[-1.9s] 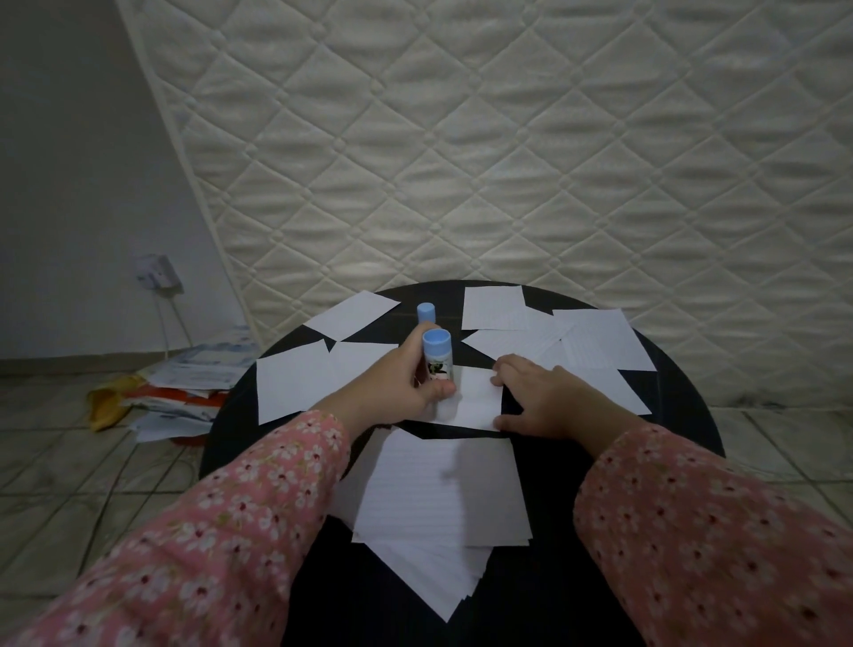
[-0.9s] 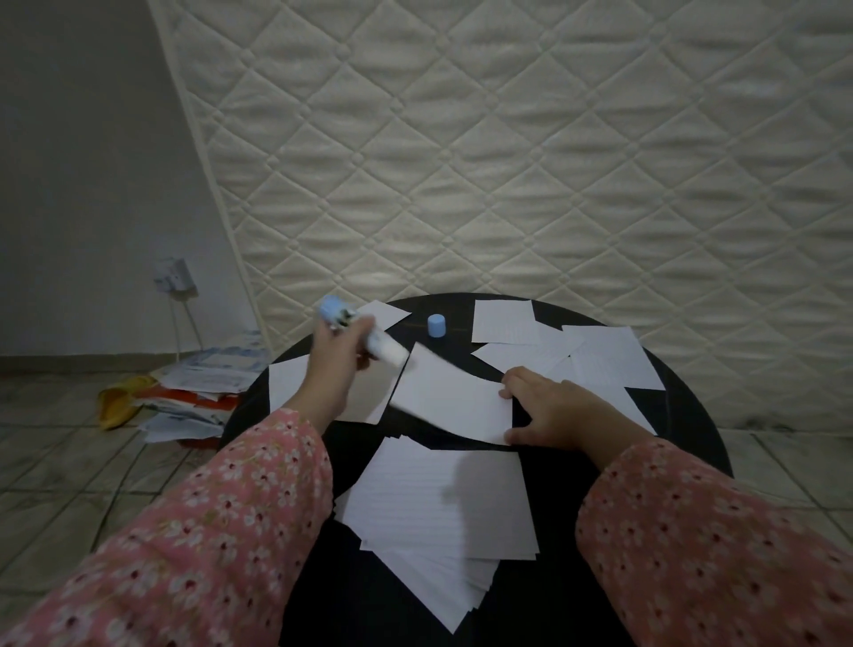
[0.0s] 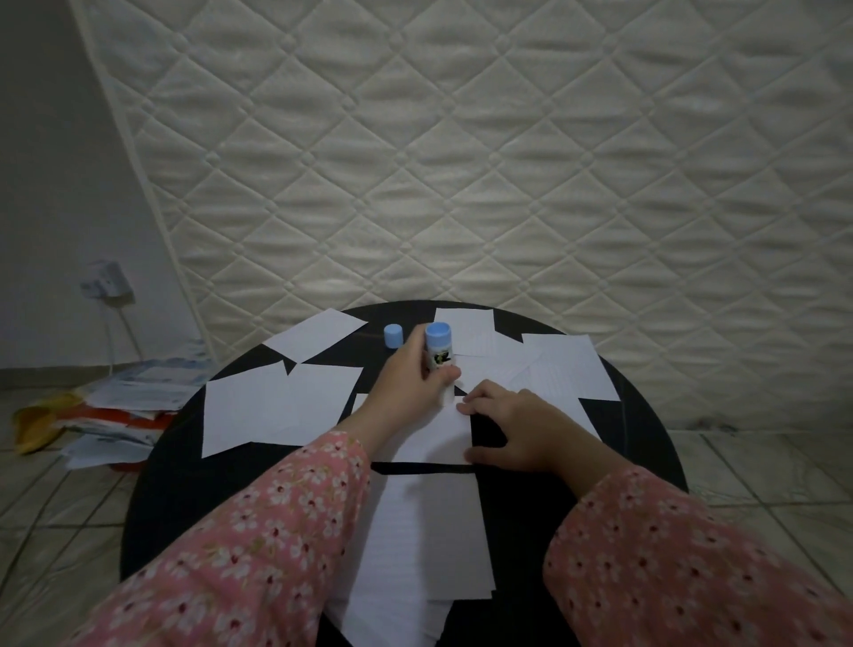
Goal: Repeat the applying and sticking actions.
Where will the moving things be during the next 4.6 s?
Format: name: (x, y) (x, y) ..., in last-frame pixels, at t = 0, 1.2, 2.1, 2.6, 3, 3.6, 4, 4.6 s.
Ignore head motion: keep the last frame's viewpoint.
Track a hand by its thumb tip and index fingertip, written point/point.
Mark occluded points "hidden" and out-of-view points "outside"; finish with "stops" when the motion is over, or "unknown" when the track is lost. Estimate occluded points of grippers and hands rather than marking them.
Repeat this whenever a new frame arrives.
glue stick with blue base: (441, 360) (369, 362) (332, 334) (369, 351) (420, 394) (408, 394) (370, 391) (319, 344)
white paper sheet: (426, 434) (408, 428) (398, 421) (407, 418) (409, 428) (400, 429) (400, 407) (400, 413)
left hand: (455, 364)/(444, 329) (384, 363)/(374, 330) (339, 322)/(321, 310) (380, 337)/(364, 323) (435, 404)/(427, 371) (423, 405)/(418, 369) (387, 403)/(377, 372) (328, 329)/(315, 325)
right hand: (460, 450)/(454, 397) (459, 451)/(454, 399) (450, 411)/(445, 410) (455, 433)/(435, 414) (449, 428)/(435, 416) (443, 429)/(434, 421) (442, 429)/(432, 420) (439, 442)/(430, 424)

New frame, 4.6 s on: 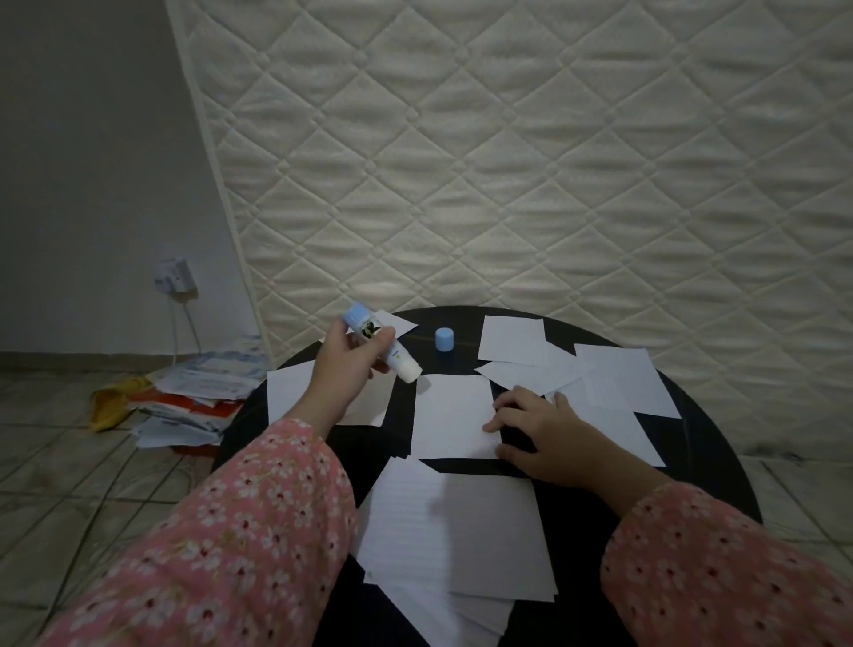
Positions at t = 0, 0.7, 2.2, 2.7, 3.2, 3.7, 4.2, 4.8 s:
glue stick with blue base: (381, 343) (475, 344) (424, 352) (394, 310) (483, 379) (477, 394) (420, 336) (400, 352)
white paper sheet: (454, 415) (459, 425) (456, 425) (450, 420) (449, 436) (448, 441) (451, 418) (458, 425)
left hand: (391, 329)/(378, 325) (490, 347)/(472, 326) (434, 355)/(428, 325) (404, 302)/(384, 292) (496, 393)/(485, 366) (486, 408)/(478, 383) (416, 321)/(417, 329) (417, 362)/(408, 347)
right hand: (493, 445)/(483, 427) (480, 435)/(480, 396) (483, 436)/(480, 394) (475, 437)/(479, 396) (482, 454)/(479, 401) (480, 453)/(479, 400) (481, 452)/(478, 394) (475, 443)/(480, 396)

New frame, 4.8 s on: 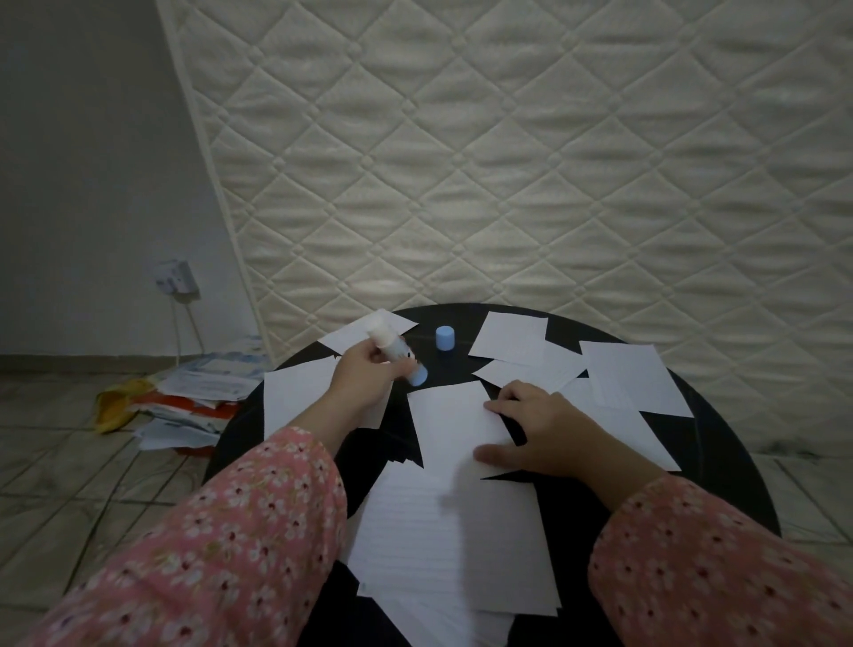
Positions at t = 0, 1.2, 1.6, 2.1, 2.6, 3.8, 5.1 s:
glue stick with blue base: (396, 352) (419, 349) stops
white paper sheet: (457, 427) (483, 437) (480, 430) (480, 430) (482, 430) hidden hidden
white paper sheet: (530, 367) (530, 367) (532, 376) (535, 364) (512, 362) (485, 425) (482, 425)
left hand: (415, 362)/(406, 347) (454, 439)/(452, 398) (449, 442)/(447, 401) (449, 443)/(444, 406) (457, 337)/(463, 364) (428, 403)/(418, 394) (482, 418)/(472, 387)
right hand: (475, 446)/(480, 397) (537, 397)/(538, 378) (526, 397)/(533, 376) (534, 373)/(535, 380) (503, 360)/(511, 361) (529, 427)/(531, 380) (483, 423)/(482, 389)

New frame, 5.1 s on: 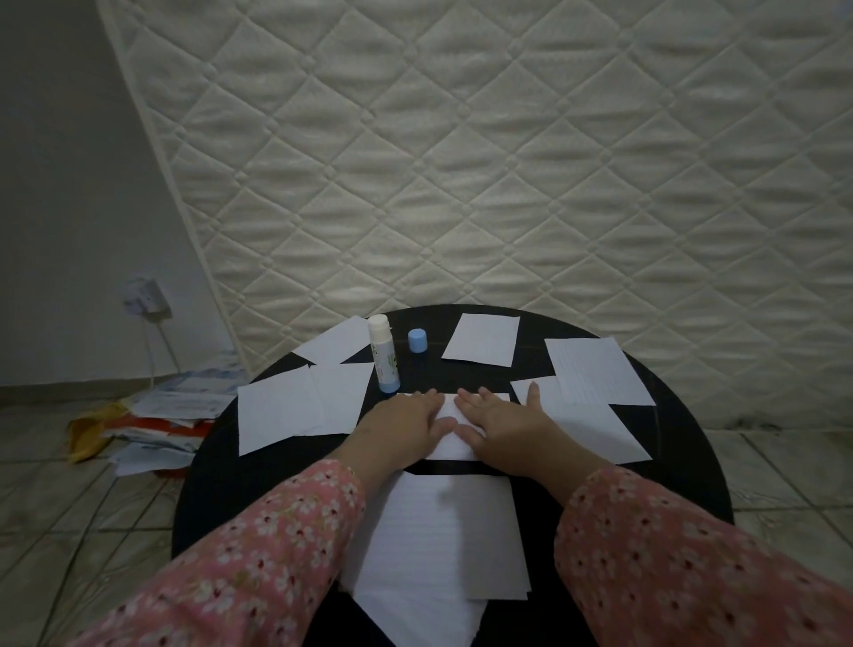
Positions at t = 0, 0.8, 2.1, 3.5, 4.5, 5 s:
white paper sheet: (452, 423) (451, 427) (452, 433) (447, 433) (442, 386) (432, 516)
left hand: (456, 416)/(446, 387) (460, 451)/(438, 397) (405, 428)/(410, 410) (407, 384)/(393, 383) (379, 366)/(366, 356) (370, 425)/(353, 399)
right hand: (456, 421)/(455, 388) (455, 438)/(467, 395) (501, 420)/(492, 403) (473, 430)/(494, 385) (483, 353)/(496, 317) (468, 479)/(463, 426)

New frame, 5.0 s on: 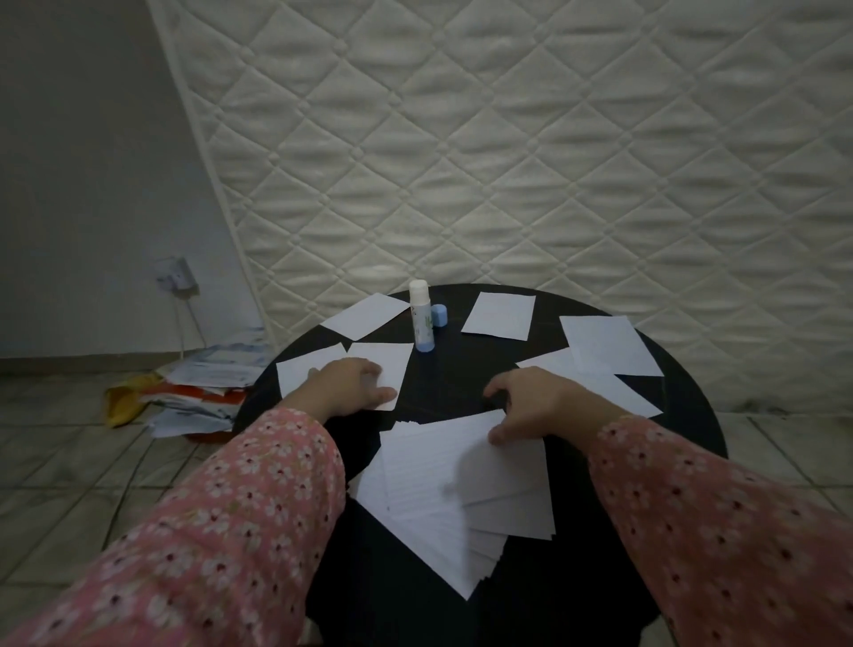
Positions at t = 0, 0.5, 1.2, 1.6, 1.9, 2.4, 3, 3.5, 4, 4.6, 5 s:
glue stick with blue base: (421, 316) (421, 316) (425, 308) (488, 307) (515, 297) (513, 315) (439, 322) (462, 331) (480, 339) (466, 338) (427, 334)
white paper sheet: (377, 374) (363, 357) (356, 350) (388, 340) (436, 320) (471, 350) (459, 355) stops
left hand: (396, 388)/(379, 366) (401, 382)/(379, 347) (405, 360)/(390, 350) (420, 345)/(419, 353) (445, 325)/(446, 322) (458, 385)/(469, 362) (432, 310)/(437, 317) (473, 335)/(465, 316) (495, 347)/(486, 325) (479, 347)/(467, 309) (441, 336)/(425, 304)
right hand: (487, 435)/(482, 390) (426, 333)/(439, 304) (423, 317)/(435, 305) (477, 312)/(490, 304) (498, 301)/(509, 298) (493, 316)/(505, 315) (512, 358)/(503, 351) (495, 376)/(488, 364) stops

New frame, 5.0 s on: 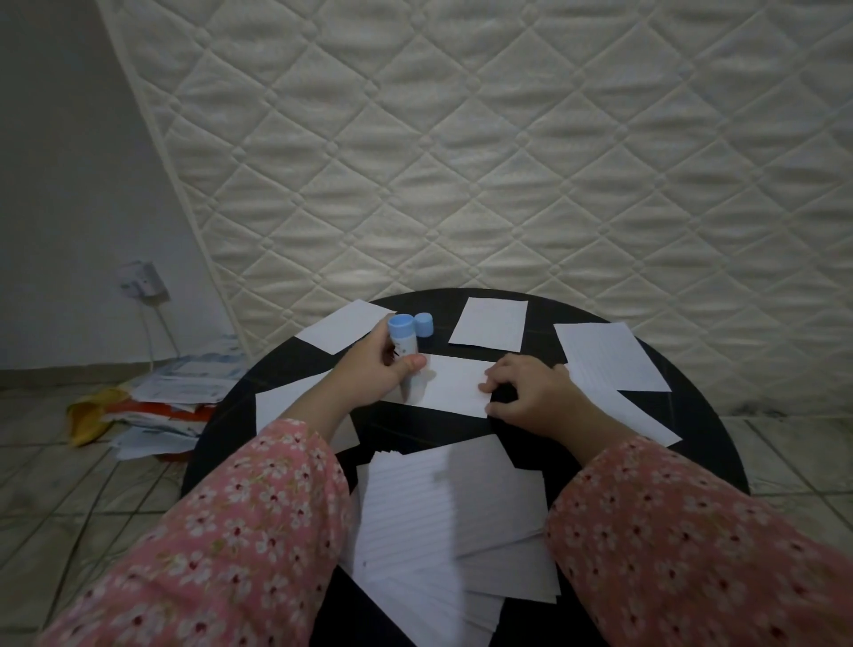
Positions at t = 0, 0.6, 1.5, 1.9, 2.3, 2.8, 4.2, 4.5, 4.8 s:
glue stick with blue base: (407, 356) (347, 324) (461, 337) (436, 340) (396, 348) (335, 320) (436, 363) (404, 361) (352, 318)
white paper sheet: (440, 383) (437, 378) (437, 410) (430, 408) (427, 406) (433, 401) (452, 380) (440, 378) (442, 384)
left hand: (425, 352)/(407, 315) (353, 303)/(337, 300) (471, 347)/(458, 320) (446, 350)/(438, 319) (407, 356)/(400, 319) (350, 322)/(328, 301) (450, 380)/(446, 330) (417, 373)/(412, 330) (365, 315)/(347, 298)

